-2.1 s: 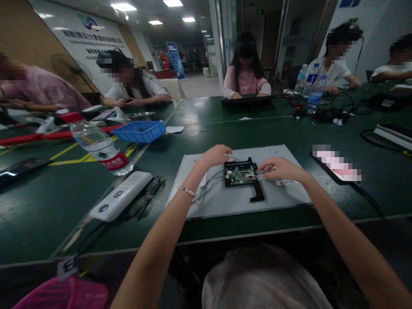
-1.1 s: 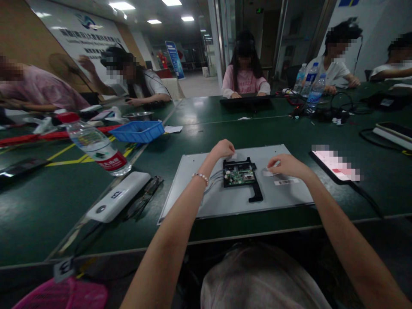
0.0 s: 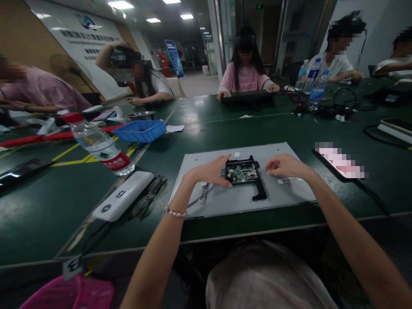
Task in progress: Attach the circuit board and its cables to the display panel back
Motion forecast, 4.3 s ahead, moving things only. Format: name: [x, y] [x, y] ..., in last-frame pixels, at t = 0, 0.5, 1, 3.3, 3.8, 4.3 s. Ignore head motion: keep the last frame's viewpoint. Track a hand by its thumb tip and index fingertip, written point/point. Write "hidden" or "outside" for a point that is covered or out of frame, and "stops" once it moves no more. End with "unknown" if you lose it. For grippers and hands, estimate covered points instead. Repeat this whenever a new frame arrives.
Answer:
right hand: [270, 174]/[266, 172] [252, 155]/[250, 154] [237, 154]/[239, 156] [244, 184]/[228, 188] [288, 281]/[248, 264] unknown

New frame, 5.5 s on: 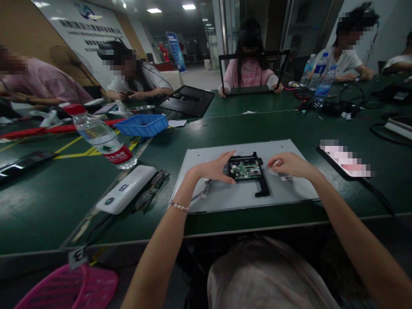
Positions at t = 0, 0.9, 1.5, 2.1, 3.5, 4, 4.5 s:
small white tape piece: hidden hidden [256, 148] [256, 148] [234, 155] stops
right hand: [273, 168]/[268, 168] [239, 151]/[237, 153] [262, 150]/[258, 147] [256, 147]/[255, 148] [238, 157]/[235, 159] stops

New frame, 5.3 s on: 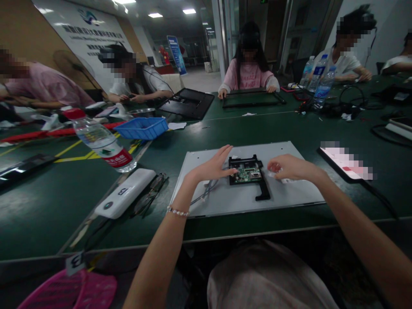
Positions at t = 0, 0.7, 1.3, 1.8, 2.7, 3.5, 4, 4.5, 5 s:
small white tape piece: [234, 156] [233, 156] [235, 155] [234, 156] [243, 153] [237, 155] [237, 154] hidden hidden
left hand: [237, 172]/[233, 147] [234, 157]/[236, 153] [234, 157]/[237, 157] [233, 156]/[235, 157] [238, 155]/[236, 144] [236, 187]/[232, 155] [236, 187]/[233, 154] [237, 186]/[238, 155] [237, 187]/[237, 155]
right hand: [277, 176]/[269, 173] [272, 172]/[267, 172] [275, 167]/[270, 168] [275, 166]/[271, 168] [274, 164]/[270, 164] [243, 156]/[244, 155] [242, 153]/[242, 155] [238, 158]/[235, 159] [237, 157]/[235, 160]

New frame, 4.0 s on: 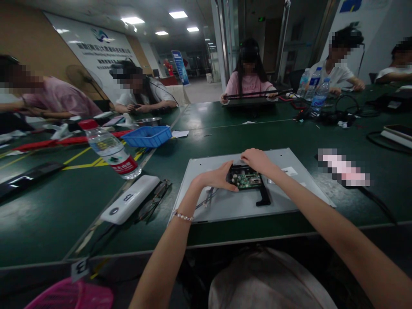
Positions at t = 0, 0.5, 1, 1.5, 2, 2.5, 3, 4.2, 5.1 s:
right hand: [243, 159]/[243, 161] [240, 164]/[237, 166] [238, 163]/[237, 166] [240, 165]/[236, 168] [240, 166]/[234, 169] [243, 164]/[234, 164] [273, 169]/[267, 168] [241, 161]/[239, 159] [250, 156]/[247, 157]

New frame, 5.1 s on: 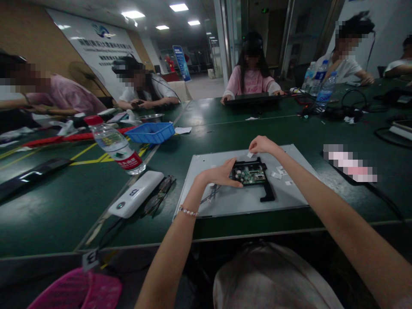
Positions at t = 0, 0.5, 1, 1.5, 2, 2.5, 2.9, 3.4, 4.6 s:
small white tape piece: [250, 155] [253, 156] [238, 159] hidden hidden hidden hidden hidden hidden
left hand: [242, 188]/[237, 158] [242, 188]/[238, 158] [242, 188]/[242, 157] [243, 187]/[242, 158] [243, 188]/[242, 159] [242, 188]/[241, 157] [243, 181]/[237, 154] [250, 177]/[249, 152] [259, 189]/[268, 170]
right hand: [253, 152]/[250, 152] [254, 156]/[254, 155] [242, 157]/[243, 160] [243, 161]/[239, 164] [243, 161]/[239, 164] [244, 161]/[237, 163] [273, 163]/[269, 164] [280, 177]/[277, 177] [276, 176]/[272, 176]

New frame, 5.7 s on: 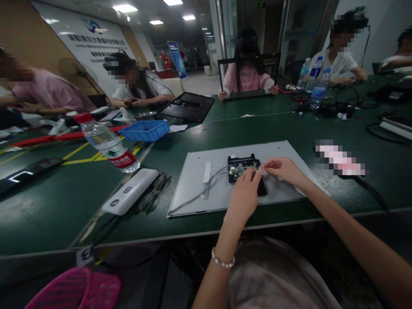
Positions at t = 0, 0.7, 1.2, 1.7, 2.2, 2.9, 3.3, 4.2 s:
left hand: [252, 186]/[263, 168] [254, 184]/[262, 173] [253, 185]/[262, 172] [253, 185]/[262, 173] [252, 185]/[259, 169] [252, 186]/[260, 169] [253, 186]/[262, 173] [252, 183]/[256, 162]

